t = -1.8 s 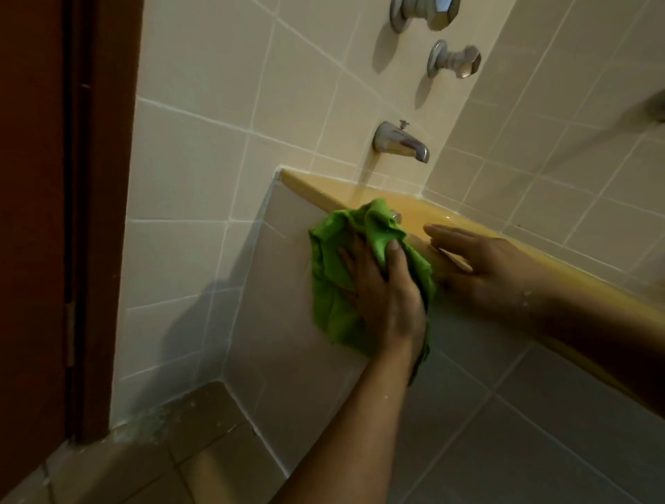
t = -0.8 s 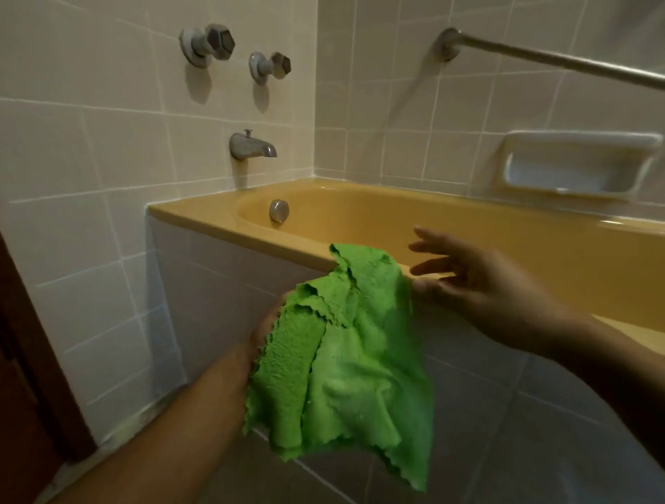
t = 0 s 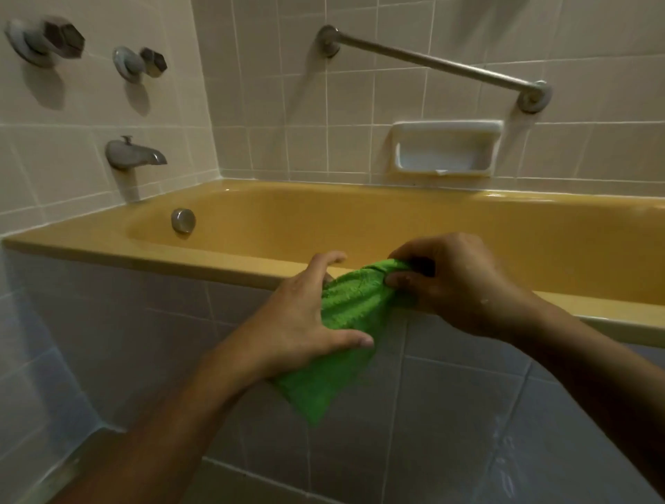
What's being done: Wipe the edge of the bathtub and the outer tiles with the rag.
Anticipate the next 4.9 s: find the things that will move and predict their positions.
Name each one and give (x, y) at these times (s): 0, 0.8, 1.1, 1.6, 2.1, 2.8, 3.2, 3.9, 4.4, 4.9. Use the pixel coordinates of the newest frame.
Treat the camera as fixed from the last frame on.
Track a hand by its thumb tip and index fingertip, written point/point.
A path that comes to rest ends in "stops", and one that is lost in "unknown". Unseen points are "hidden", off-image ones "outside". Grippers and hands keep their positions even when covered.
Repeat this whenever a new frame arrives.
green cleaning rag: (343, 327) (406, 321) (408, 309) (396, 299) (383, 303) (418, 199) (433, 202) (413, 288) (556, 154) outside
left hand: (371, 341)/(353, 257) (399, 318)/(382, 271) (390, 246)/(399, 251) (341, 225)/(342, 201) (296, 223)/(281, 197) (342, 129)/(346, 105) (360, 195)/(371, 167) (360, 262)/(342, 263) (478, 136)/(475, 119) outside
right hand: (388, 274)/(385, 268) (460, 257)/(438, 242) (434, 246)/(423, 253) (449, 251)/(437, 229) (431, 233)/(426, 232) (473, 125)/(468, 117) (496, 190)/(493, 178) (450, 273)/(457, 288) (617, 155)/(599, 172) outside

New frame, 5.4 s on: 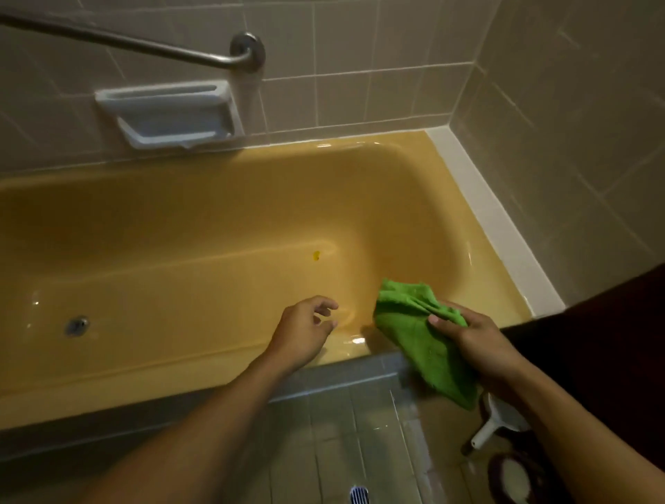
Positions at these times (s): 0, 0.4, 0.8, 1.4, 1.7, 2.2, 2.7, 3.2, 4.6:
green cleaning rag: (421, 338) (519, 285) (483, 312) (492, 325) (494, 334) (512, 327) (448, 345) (419, 353) (276, 382)
left hand: (335, 321)/(340, 308) (372, 357)/(370, 321) (372, 362)/(368, 321) (376, 376)/(380, 331) (386, 382)/(380, 323) (388, 380)/(380, 322) (387, 374)/(380, 323) (366, 380)/(371, 338) (201, 390)/(200, 368)
right hand: (429, 317)/(421, 302) (531, 314)/(521, 283) (475, 351)/(478, 316) (486, 343)/(496, 309) (488, 343)/(498, 306) (510, 335)/(520, 312) (441, 345)/(451, 314) (415, 358)/(417, 324) (261, 384)/(262, 355)

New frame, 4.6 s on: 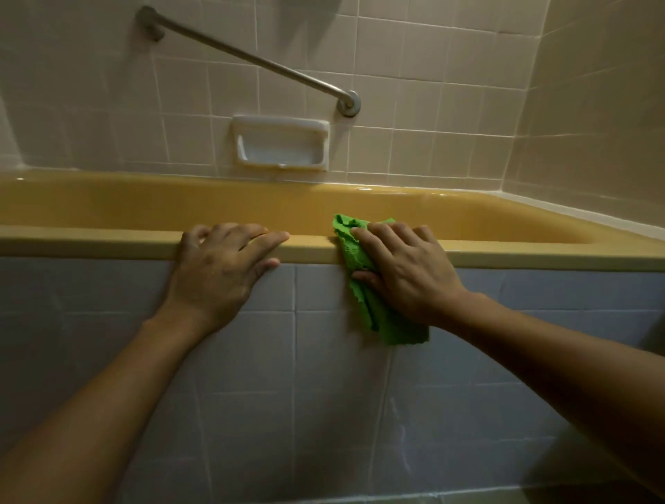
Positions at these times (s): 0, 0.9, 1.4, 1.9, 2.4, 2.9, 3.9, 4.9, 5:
green cleaning rag: (372, 283) (317, 284) (163, 286) (95, 286) (145, 284) (54, 285) (21, 282) outside outside
left hand: (272, 254)/(278, 230) (129, 257)/(139, 231) (59, 258)/(60, 228) (7, 272)/outside (21, 299)/outside outside outside outside outside
right hand: (355, 267)/(360, 230) (299, 271)/(305, 227) (123, 269)/(127, 218) (48, 267)/(53, 218) (110, 268)/(131, 219) (12, 271)/(18, 215) outside outside outside

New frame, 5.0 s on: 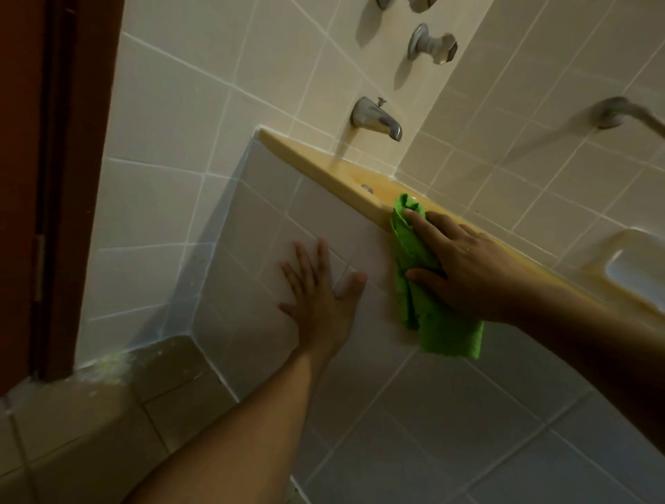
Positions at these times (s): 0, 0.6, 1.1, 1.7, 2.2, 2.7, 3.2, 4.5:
green cleaning rag: (428, 289) (469, 327) (385, 264) (336, 222) (377, 251) (334, 220) (290, 185) (382, 253)
left hand: (364, 274)/(320, 240) (346, 258)/(307, 227) (324, 264)/(297, 226) (303, 264)/(285, 230) (299, 267)/(275, 230) (282, 262)/(260, 234) (273, 265)/(246, 235) (308, 263)/(313, 232)
right hand: (405, 269)/(407, 205) (459, 310)/(472, 253) (365, 238)/(381, 189) (322, 200)/(326, 158) (364, 234)/(365, 179) (317, 200)/(318, 150) (271, 167)/(274, 124) (380, 228)/(372, 202)

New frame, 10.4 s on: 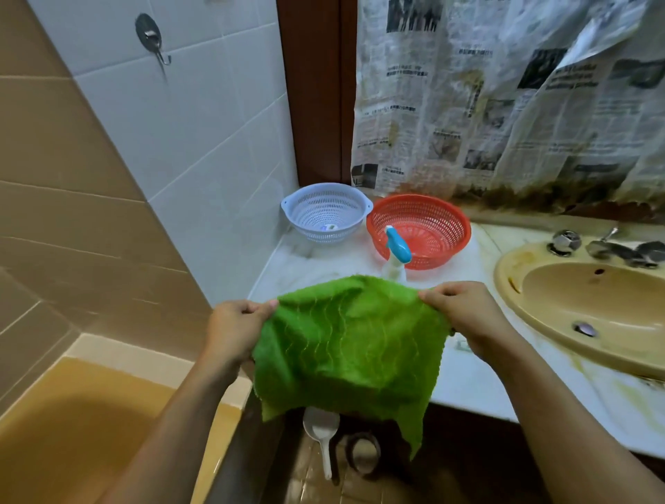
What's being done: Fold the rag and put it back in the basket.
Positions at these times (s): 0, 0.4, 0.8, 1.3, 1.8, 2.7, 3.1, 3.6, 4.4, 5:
green cleaning rag: (351, 348) (356, 365) (333, 372) (331, 366) (344, 349) (314, 229) (296, 228) (301, 321) (317, 315) (325, 324)
left hand: (277, 301)/(267, 324) (332, 314)/(331, 311) (331, 318)/(326, 314) (325, 327)/(343, 309) (327, 315)/(313, 305) (245, 136)/(246, 134) (234, 204)/(236, 200) (247, 314)/(249, 312) (284, 273)/(285, 273) (292, 281)/(289, 278)
right hand: (419, 295)/(427, 311) (367, 315)/(360, 310) (333, 334)/(324, 319) (361, 323)/(339, 314) (388, 274)/(370, 277) (380, 124)/(376, 113) (366, 199)/(355, 187) (367, 315)/(358, 312) (370, 277)/(361, 277) (358, 273)/(354, 271)

